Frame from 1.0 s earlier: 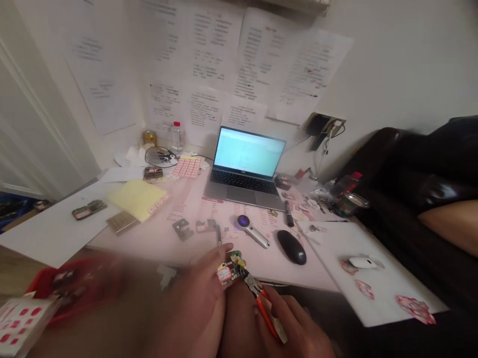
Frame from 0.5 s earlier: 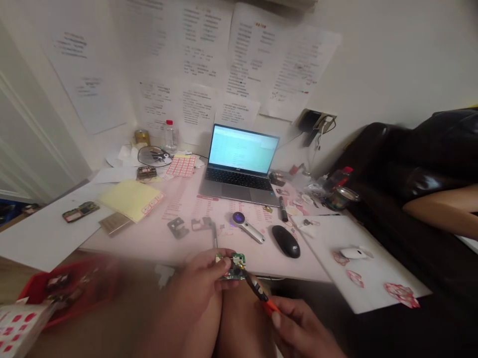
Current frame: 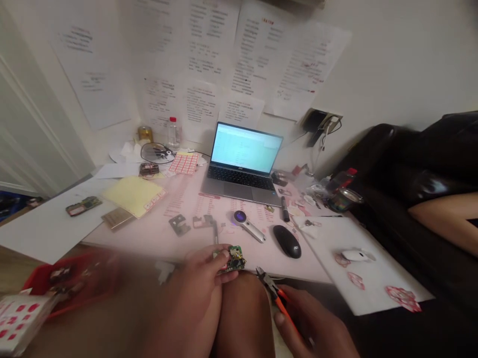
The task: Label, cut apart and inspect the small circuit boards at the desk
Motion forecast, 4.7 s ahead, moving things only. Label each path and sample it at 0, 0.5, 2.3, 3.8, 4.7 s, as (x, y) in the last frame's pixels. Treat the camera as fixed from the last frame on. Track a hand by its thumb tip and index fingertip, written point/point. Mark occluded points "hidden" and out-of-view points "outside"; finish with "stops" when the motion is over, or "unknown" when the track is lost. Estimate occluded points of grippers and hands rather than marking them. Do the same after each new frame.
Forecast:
orange-handled cutting pliers: (264, 291) (266, 287) (320, 265) (253, 257) (237, 277)
small green circuit board with label: (232, 259) (233, 258) (201, 261) (196, 237) (199, 249)
left hand: (229, 251)/(226, 247) (229, 253)/(226, 247) (202, 271)/(204, 241) (192, 228)/(199, 219) (212, 255)/(198, 229)

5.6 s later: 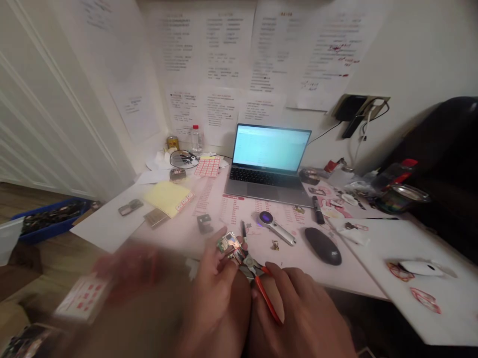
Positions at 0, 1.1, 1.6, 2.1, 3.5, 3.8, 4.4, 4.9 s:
orange-handled cutting pliers: (259, 275) (250, 276) (249, 273) (258, 276) (262, 285) (262, 285) (280, 279) (269, 286)
small green circuit board with label: (232, 248) hidden (225, 253) (226, 254) hidden (235, 258) (236, 263) (238, 264)
right hand: (263, 287)/(260, 273) (253, 288)/(254, 268) (255, 285)/(254, 265) (262, 292)/(259, 288) (275, 304)/(263, 295) (272, 296)/(267, 305) (283, 286)/(276, 276) (284, 293)/(273, 283)

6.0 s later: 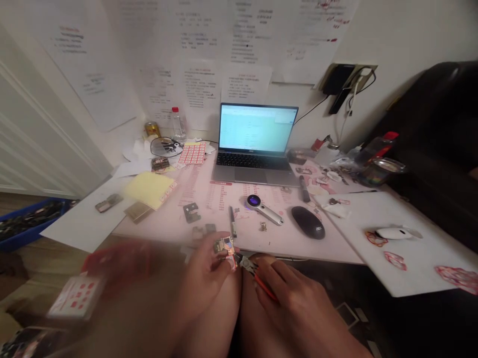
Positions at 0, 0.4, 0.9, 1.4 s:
orange-handled cutting pliers: (254, 271) (263, 265) (267, 275) (265, 276)
small green circuit board with label: (227, 252) (232, 253) (231, 260) (234, 262)
left hand: (235, 260)/(231, 235) (243, 264)/(237, 237) (236, 275)/(238, 239) (237, 278)/(243, 241)
right hand: (266, 278)/(254, 273) (260, 273)/(256, 276) (277, 278)/(267, 267) (275, 277)/(267, 267)

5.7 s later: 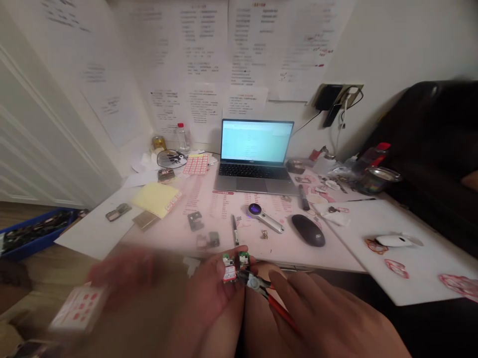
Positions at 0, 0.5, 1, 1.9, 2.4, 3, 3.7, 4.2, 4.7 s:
orange-handled cutting pliers: (263, 290) (265, 289) (266, 287) (263, 297) (261, 294) (259, 291) (264, 301) (265, 299) (266, 297)
left hand: (225, 261)/(244, 249) (231, 267)/(246, 248) (232, 265)/(245, 245) (230, 262)/(240, 245) (233, 276)/(224, 240) (238, 283)/(227, 241) (234, 289)/(229, 245) (215, 263)/(227, 245) (234, 275)/(232, 247)

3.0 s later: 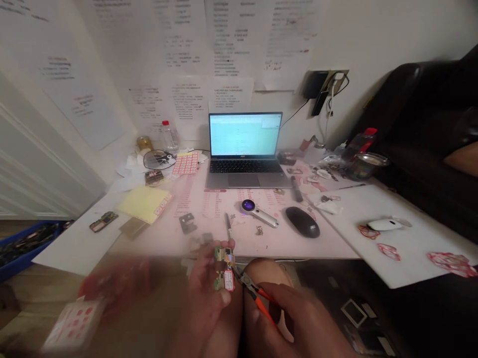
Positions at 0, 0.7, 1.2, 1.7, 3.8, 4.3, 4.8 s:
orange-handled cutting pliers: (256, 293) (261, 305) (262, 303) (263, 302) hidden hidden (277, 309)
small green circuit board with label: (224, 268) (227, 273) (224, 268) (228, 271) (240, 281) (244, 282) (245, 282)
left hand: (232, 291)/(220, 244) (228, 299)/(222, 248) (208, 270)/(221, 248) (228, 283)/(225, 251) (231, 286)/(250, 261) (235, 296)/(251, 261) (239, 298)/(256, 263)
right hand: (257, 308)/(253, 312) (256, 316)/(262, 335) unknown

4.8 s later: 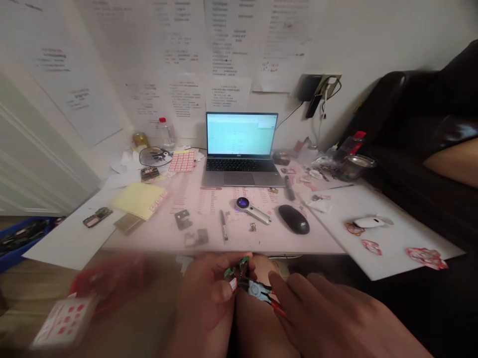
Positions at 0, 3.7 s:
orange-handled cutting pliers: (265, 296) (264, 286)
small green circuit board with label: (237, 272) (231, 257)
left hand: (230, 286)/(247, 256) (230, 266)/(229, 238)
right hand: (299, 304)/(279, 302) (264, 298)/(258, 281)

